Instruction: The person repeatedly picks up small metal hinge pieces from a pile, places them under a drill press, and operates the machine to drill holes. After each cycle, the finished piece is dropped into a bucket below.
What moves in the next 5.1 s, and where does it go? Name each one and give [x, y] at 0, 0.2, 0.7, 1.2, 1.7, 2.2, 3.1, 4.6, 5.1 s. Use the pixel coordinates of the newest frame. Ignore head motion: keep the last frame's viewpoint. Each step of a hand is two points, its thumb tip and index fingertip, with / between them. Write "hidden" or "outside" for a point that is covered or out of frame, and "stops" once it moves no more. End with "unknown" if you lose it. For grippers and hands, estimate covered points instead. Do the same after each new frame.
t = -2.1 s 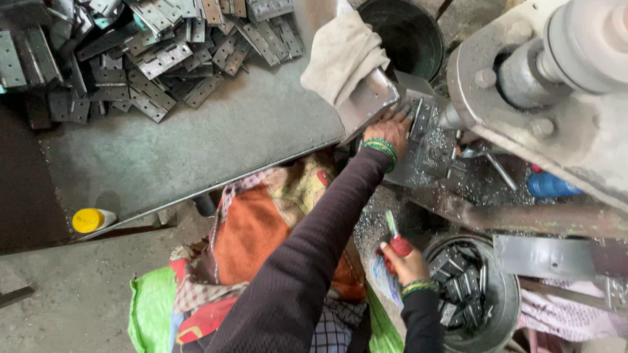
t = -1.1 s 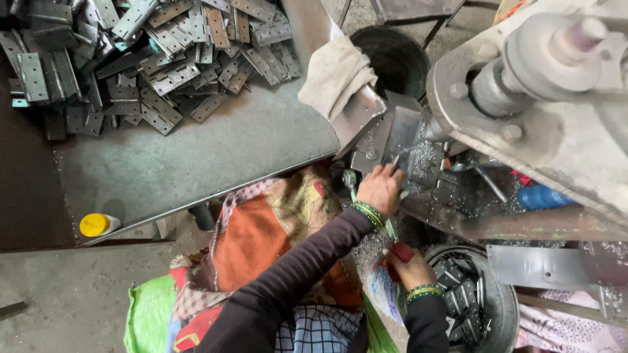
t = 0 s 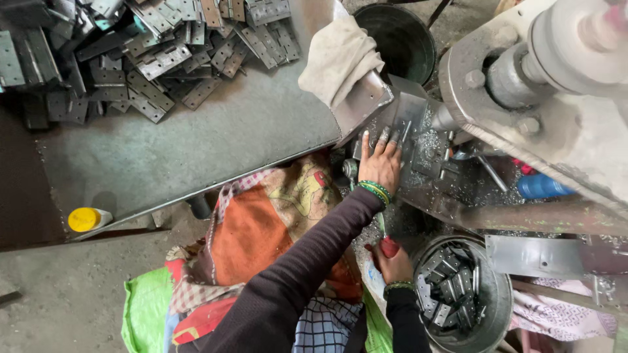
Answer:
dark steel hinge: [149, 97] [149, 97] [149, 97] [149, 97] [149, 97] [149, 97] [149, 97] [138, 108] [188, 128]
left hand: [397, 165]/[397, 147] [393, 161]/[395, 144] [395, 158]/[398, 141] [391, 160]/[396, 141] [389, 163]/[393, 142] [387, 165]/[395, 141] [392, 162]/[399, 145] [151, 106]/[97, 106] [191, 131]/[177, 128]
right hand: [375, 243]/[388, 243] [379, 245]/[391, 240] [378, 243]/[392, 244] [376, 246]/[390, 244] [383, 243]/[389, 241] [385, 246]/[401, 249] [377, 245]/[385, 244] unknown

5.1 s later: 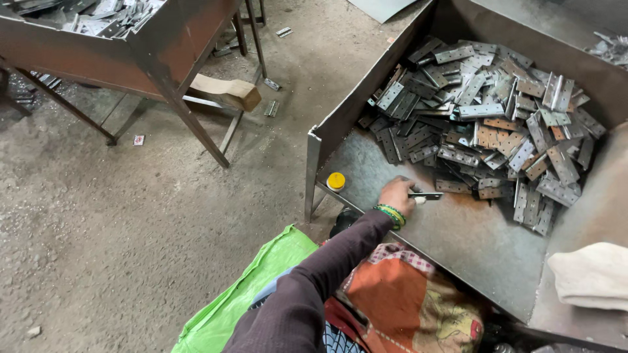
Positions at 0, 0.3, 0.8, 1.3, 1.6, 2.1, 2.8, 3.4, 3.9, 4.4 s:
dark steel hinge: [424, 196] [485, 257] outside outside outside outside outside outside stops
left hand: [425, 200]/[418, 190] [481, 255]/[482, 244] outside outside outside outside outside outside outside outside

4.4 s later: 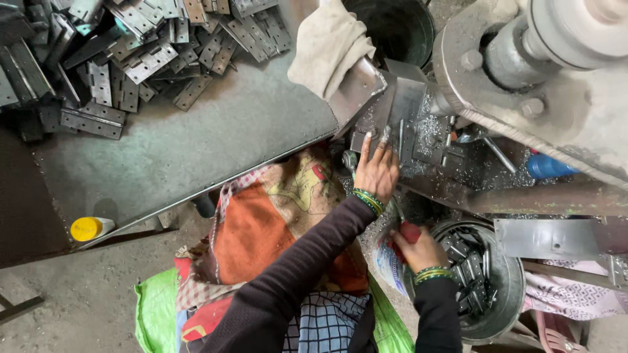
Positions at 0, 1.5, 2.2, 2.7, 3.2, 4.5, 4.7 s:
green lever with red handle: [407, 227] [395, 232] [395, 232] [395, 234] [404, 231] [392, 233] [402, 232]
dark steel hinge: [380, 143] [382, 141] [380, 141] [380, 140] [382, 141] [389, 118] [389, 122]
left hand: [395, 166]/[392, 147] [400, 164]/[394, 147] [391, 168]/[393, 145] [392, 168]/[394, 147] [393, 169]/[396, 149] [393, 142]/[400, 124] [394, 135]/[398, 120]
right hand: [392, 234]/[411, 238] [381, 236]/[394, 233] [382, 235]/[393, 232] [379, 236]/[396, 235] [387, 233]/[402, 235] [378, 235]/[394, 239] [388, 234]/[405, 233]

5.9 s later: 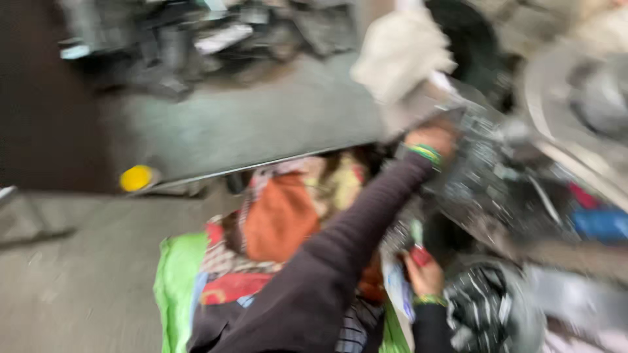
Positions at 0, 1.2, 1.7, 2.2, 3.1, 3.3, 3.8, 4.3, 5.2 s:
green lever with red handle: [419, 252] hidden [432, 250] [437, 249] [416, 253] [433, 250] [422, 252] [415, 252] [431, 251]
dark steel hinge: [440, 122] [443, 164] [427, 154] [426, 163] [435, 150] [436, 145] [438, 140] [437, 140] [445, 129]
left hand: [455, 145]/[452, 144] [453, 191]/[454, 176] [437, 176]/[442, 154] [432, 189]/[439, 165] [437, 173]/[445, 156] [436, 168]/[444, 149] [438, 165]/[449, 145] [438, 170]/[446, 151] [451, 162]/[451, 143]
right hand: [405, 253]/[414, 260] [397, 209]/[409, 218] [415, 253]/[426, 252] [423, 254]/[442, 262] [399, 253]/[412, 252] [415, 255]/[422, 263] [409, 251]/[417, 255] [401, 250]/[413, 250] [416, 255]/[421, 264]

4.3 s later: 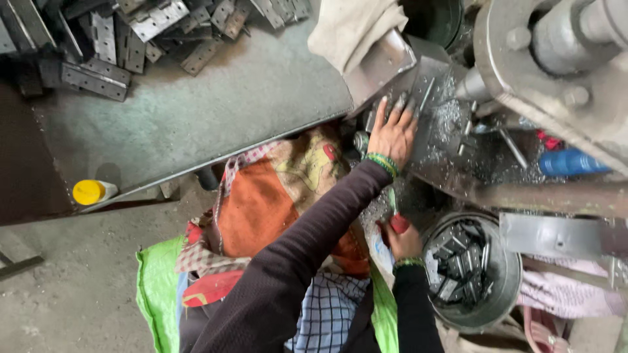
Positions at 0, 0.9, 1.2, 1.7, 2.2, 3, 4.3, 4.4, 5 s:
green lever with red handle: [397, 220] [412, 216] [415, 215] [414, 221] [412, 221] [404, 214] [401, 220] stops
dark steel hinge: [404, 106] [411, 94] [382, 124] hidden hidden hidden hidden hidden hidden
grey steel hinge: [268, 10] [268, 10] [268, 10] [273, 1] [266, 14] [281, 90] [395, 123] stops
shiny folded steel hinge: hidden hidden hidden hidden [261, 15] [262, 125] stops
left hand: [409, 136]/[414, 116] [420, 127]/[419, 107] [385, 150]/[395, 137] [279, 6]/outside [280, 31]/[280, 25] [272, 82]/[263, 74] [404, 145]/[409, 122] stops
right hand: [384, 220]/[396, 218] [399, 223]/[404, 230] [399, 215]/[409, 218] [401, 230]/[390, 218] [398, 232]/[396, 214] [391, 219]/[407, 220] [387, 222]/[403, 222] [389, 221]/[403, 220] [386, 221]/[396, 218]

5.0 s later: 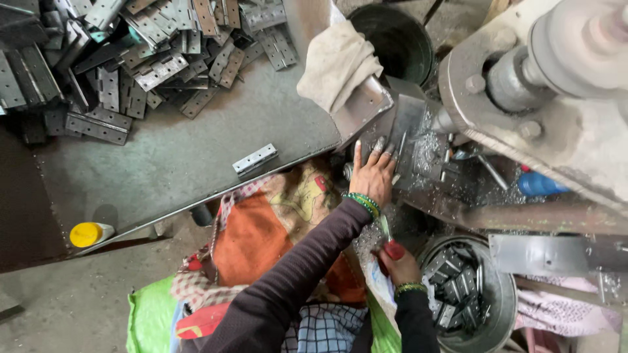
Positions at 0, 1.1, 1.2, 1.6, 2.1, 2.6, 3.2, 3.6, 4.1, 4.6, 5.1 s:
green lever with red handle: [391, 245] [391, 246] [394, 244] [390, 246] [390, 247] [404, 239] [401, 239] [406, 238] [391, 245] stops
grey steel hinge: [381, 157] [387, 148] [388, 145] [389, 135] [392, 125] [387, 152] [406, 160] [388, 163] [382, 156] [382, 154] [388, 145]
left hand: [390, 177]/[393, 155] [394, 162]/[396, 147] [393, 161]/[397, 145] [396, 153]/[401, 135] [402, 136]/[406, 121] [407, 180]/[395, 145] [408, 180]/[409, 161] [391, 186]/[396, 155] [397, 177]/[396, 157] [391, 175]/[394, 151] [397, 164]/[396, 146]
right hand: [380, 247]/[389, 243] [376, 252]/[387, 249] [381, 247]/[391, 249] [379, 249]/[388, 249] [379, 246]/[387, 250] [390, 244]/[409, 247] [388, 246]/[408, 249] [391, 244]/[404, 245] [379, 249]/[391, 247] stops

